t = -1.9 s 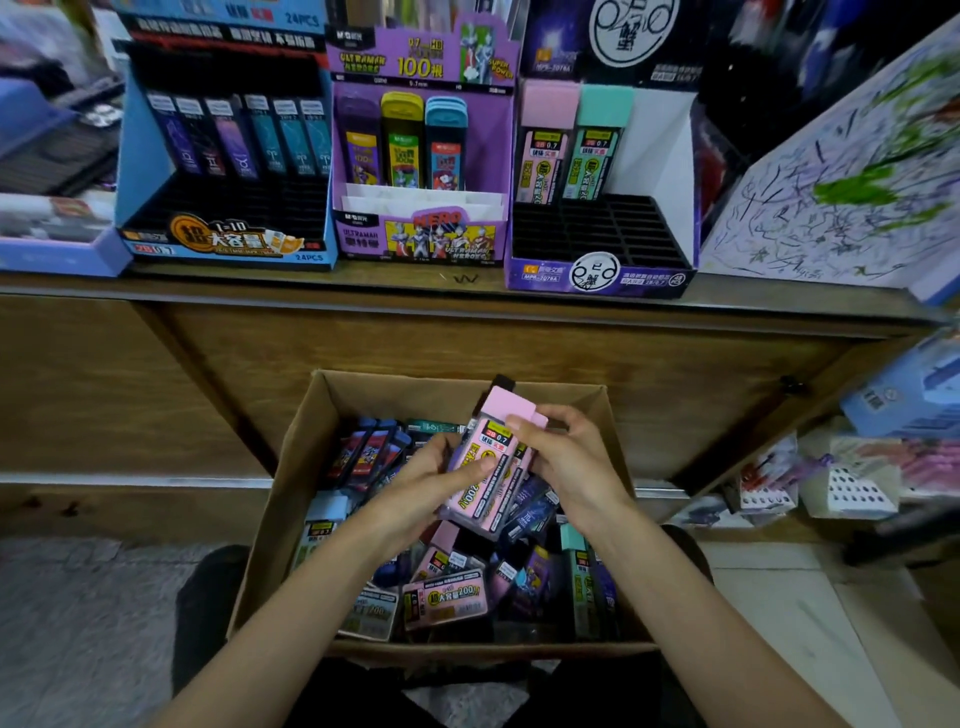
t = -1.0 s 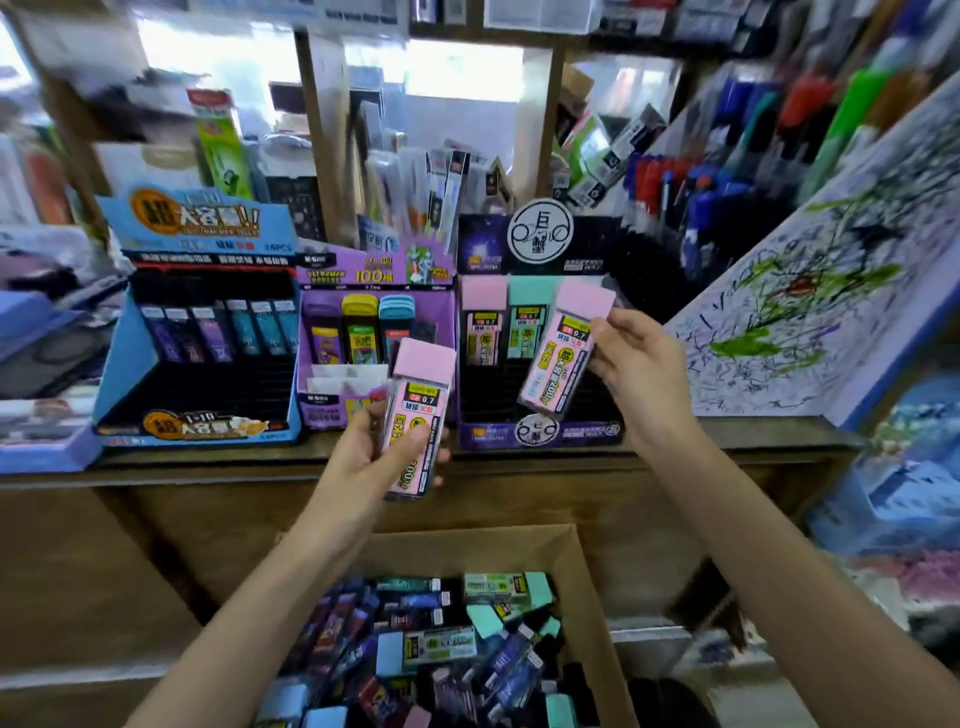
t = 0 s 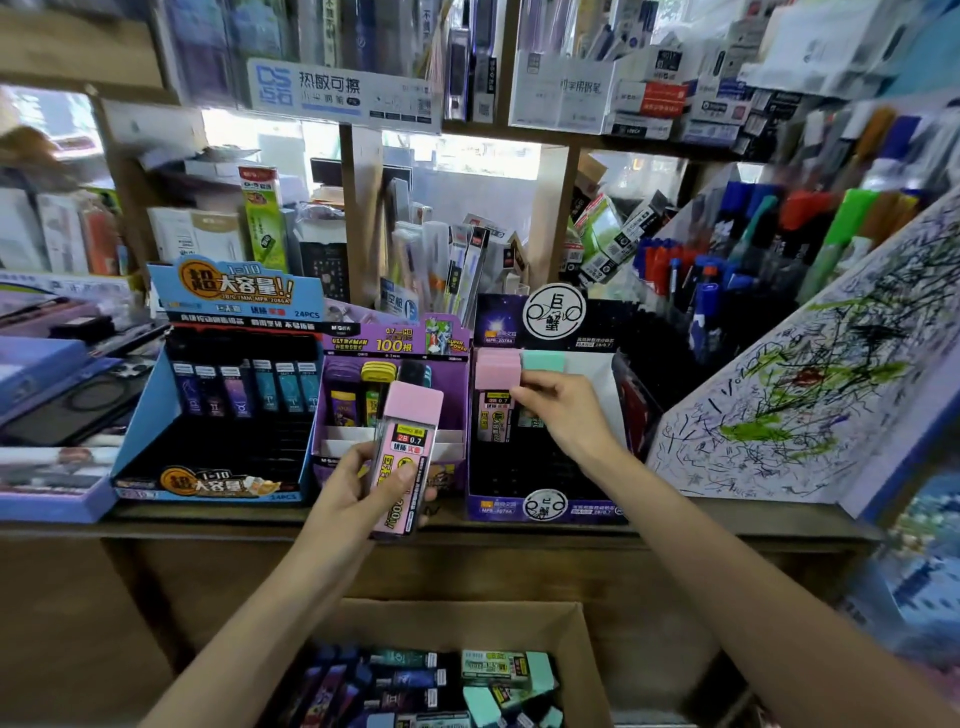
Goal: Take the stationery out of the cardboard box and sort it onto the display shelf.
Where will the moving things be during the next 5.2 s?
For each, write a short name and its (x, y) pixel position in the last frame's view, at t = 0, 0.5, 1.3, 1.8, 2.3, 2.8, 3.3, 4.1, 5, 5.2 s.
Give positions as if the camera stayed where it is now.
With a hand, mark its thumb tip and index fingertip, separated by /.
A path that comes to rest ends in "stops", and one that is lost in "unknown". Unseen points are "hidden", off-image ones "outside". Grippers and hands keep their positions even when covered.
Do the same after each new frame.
pink-capped wide lead case: (403, 458) (434, 460) (515, 388) (498, 411) stops
slim purple lead case with black cap: hidden hidden (393, 458) (392, 461) (402, 465) (353, 425) (253, 371) (263, 387) stops
slim pink-purple lead case with black cap: hidden hidden hidden hidden hidden (302, 450) (95, 459) (169, 421) (284, 383) (287, 381)
left hand: (409, 471)/(407, 442) (442, 472)/(437, 442) (389, 451)/(406, 453) (389, 458)/(407, 460) (400, 463)/(417, 467) (279, 471)/(299, 476) (63, 473)/(92, 475) (132, 436)/(157, 437) (242, 486)/(237, 444) (240, 486)/(236, 445)
right hand: (516, 393)/(510, 372) (496, 390)/(494, 422) (525, 382)/(529, 368) (508, 405)/(513, 398) (430, 423)/(444, 428) (367, 385)/(377, 382) (242, 336)/(258, 322) (223, 327)/(258, 363) (268, 351)/(270, 343) (276, 352)/(272, 329)

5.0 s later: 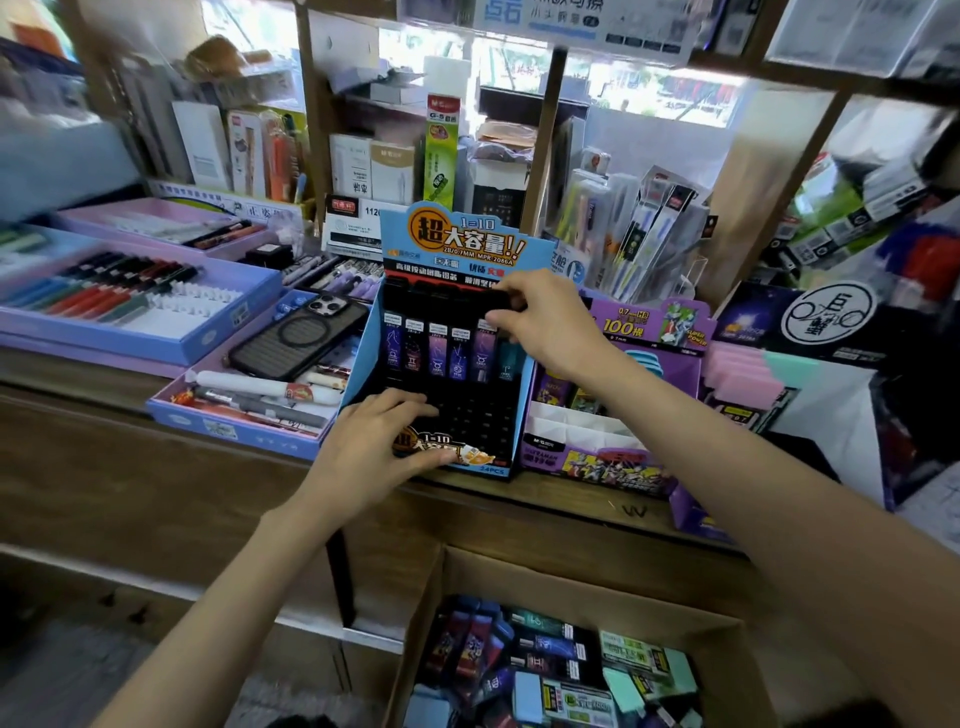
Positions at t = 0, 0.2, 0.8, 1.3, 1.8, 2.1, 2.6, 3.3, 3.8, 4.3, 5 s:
blue-capped wide lead case: hidden hidden hidden hidden hidden hidden outside outside (553, 722) outside (504, 630)
pink-capped wide lead case: hidden hidden hidden hidden outside outside outside outside outside (605, 713) (498, 556)
slim teal lead case with black cap: hidden hidden hidden hidden hidden hidden hidden outside outside (638, 720) (526, 541)
left hand: (454, 451)/(439, 404) (452, 451)/(437, 405) (452, 452)/(436, 402) (483, 604)/(483, 575) outside/(476, 710) outside/(494, 723) outside outside/(495, 716) (571, 673)/(551, 663) outside/(620, 688) (531, 577)/(522, 541)
right hand: (485, 314)/(485, 305) (491, 315)/(488, 290) (503, 323)/(492, 298) (586, 597)/(575, 566) outside outside outside outside (671, 700)/(668, 691) (649, 667)/(646, 650) (662, 504)/(663, 475)

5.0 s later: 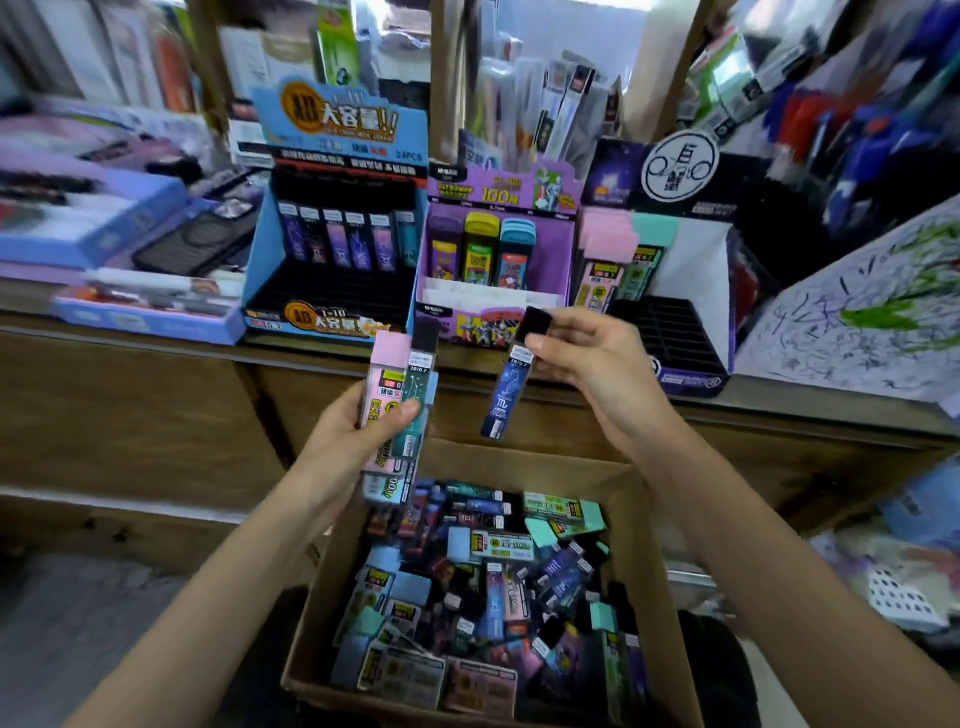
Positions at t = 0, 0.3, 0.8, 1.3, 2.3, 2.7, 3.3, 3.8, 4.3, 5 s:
blue-capped wide lead case: (396, 458) (301, 405) (255, 349) (268, 341) (217, 360) (186, 373) (206, 377) (353, 340) (474, 341) (475, 346)
pink-capped wide lead case: (386, 398) (284, 337) (235, 284) (249, 284) (205, 302) (174, 315) (211, 314) (387, 297) (635, 266) (616, 269)
slim teal lead case with black cap: (414, 387) (316, 322) (267, 267) (279, 266) (289, 192) (293, 225) (292, 234) stops
slim dark blue lead case with black cap: (513, 375) (418, 240) (405, 222) (407, 231) hidden hidden hidden (411, 239) stops
left hand: (413, 411)/(416, 392) (315, 342)/(321, 327) (264, 285)/(271, 273) (271, 277)/(282, 268) (198, 281)/(224, 285) (164, 294)/(188, 292) (197, 290)/(224, 294) (363, 275)/(378, 285) (478, 296)/(489, 298) (480, 304)/(493, 302)
right hand: (525, 344)/(527, 320) (436, 211)/(449, 185) (398, 191)/(398, 163) (401, 200)/(402, 170) (296, 147)/(303, 142) (277, 187)/(296, 181) (267, 196)/(313, 243) (406, 255)/(414, 265) (657, 243)/(662, 230) (630, 249)/(631, 224)

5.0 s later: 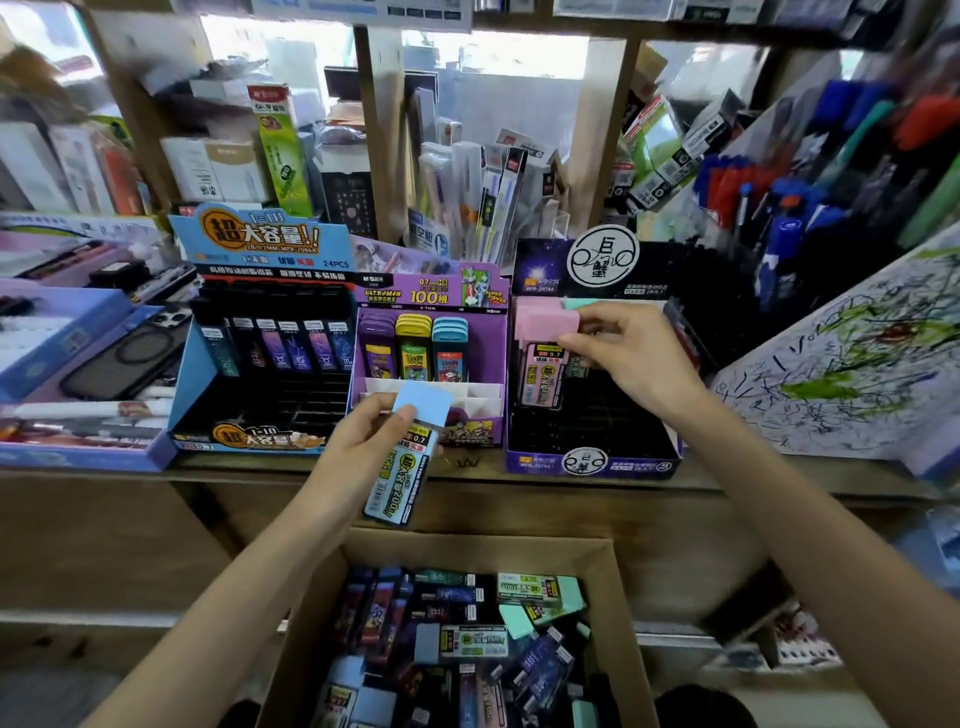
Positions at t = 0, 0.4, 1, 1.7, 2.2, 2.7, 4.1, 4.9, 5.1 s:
blue-capped wide lead case: (406, 453) (406, 456) (421, 458) (547, 388) (626, 332) (622, 338) stops
pair of blue-capped red cartoon lead cases: hidden hidden hidden hidden hidden hidden (384, 627) (384, 609) (388, 607)
left hand: (409, 408)/(423, 404) (410, 410)/(421, 407) (422, 411)/(437, 408) (539, 364)/(542, 349) (526, 419)/(492, 369) (525, 423)/(494, 376) outside/(380, 665) (394, 614)/(375, 615) (404, 628)/(388, 631)
right hand: (556, 338)/(551, 318) (557, 343)/(550, 319) (550, 357)/(553, 358) (581, 360)/(581, 357) (652, 308)/(649, 298) (645, 310)/(646, 295) (552, 709)/(557, 656) (550, 666)/(574, 648) (534, 663)/(564, 628)

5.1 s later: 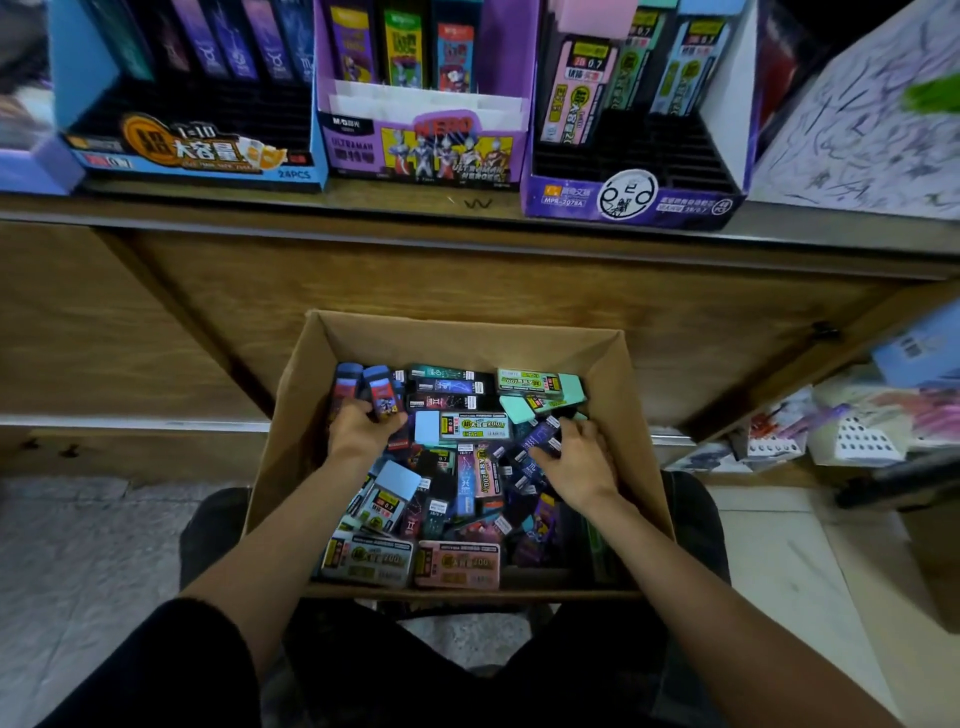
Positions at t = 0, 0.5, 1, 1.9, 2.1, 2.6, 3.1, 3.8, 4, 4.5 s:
pair of blue-capped red cartoon lead cases: (382, 396) (379, 398) (380, 416) (259, 221) (117, 167) (22, 197) (38, 184) (274, 125) (354, 97) outside
slim dark blue lead case with black cap: (537, 455) (530, 479) (495, 497) (403, 167) (301, 17) outside (147, 18) (151, 25) stops
left hand: (401, 416)/(384, 420) (388, 424)/(384, 417) (394, 429)/(395, 408) (280, 237)/(291, 212) (154, 186)/(159, 159) (65, 214)/(68, 191) (69, 202)/(84, 180) (303, 184)/(289, 111) (373, 163)/(369, 79) outside
right hand: (532, 443)/(561, 416) (508, 488)/(523, 432) (502, 485)/(506, 464) (415, 105)/(424, 97) outside outside outside (253, 42)/(273, 25) (359, 26)/outside outside

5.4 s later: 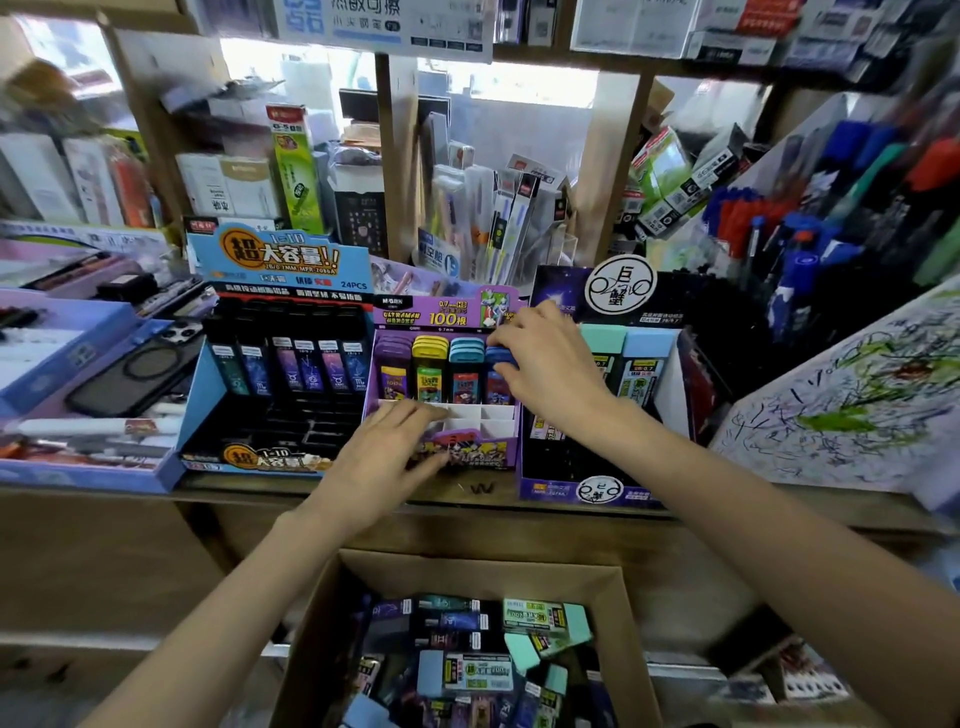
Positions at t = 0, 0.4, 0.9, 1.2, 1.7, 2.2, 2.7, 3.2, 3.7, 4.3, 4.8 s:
blue-capped wide lead case: outside outside outside outside outside (424, 716) (427, 714) (283, 600) (96, 516) (96, 507) (126, 494)
slim pink-purple lead case with black cap: hidden hidden hidden outside outside (483, 726) (453, 686) (320, 552) (154, 481) (153, 475) (183, 460)
slim purple-blue lead case with black cap: outside outside outside outside outside (564, 710) (521, 634) (402, 543) (273, 356) (276, 369) (242, 359)
left hand: (451, 448)/(454, 404) (433, 574)/(436, 550) outside/(407, 718) outside/(400, 716) outside (455, 662)/(457, 645) (472, 663)/(478, 644) (323, 534)/(343, 529) (152, 459)/(182, 471) (146, 458)/(180, 461) (176, 439)/(213, 441)
right hand: (490, 360)/(487, 330) (510, 509)/(496, 477) outside outside outside (533, 710)/(529, 695) (489, 619)/(486, 619) (409, 505)/(409, 505) (278, 330)/(284, 325) (280, 350)/(294, 349) (202, 403)/(200, 402)

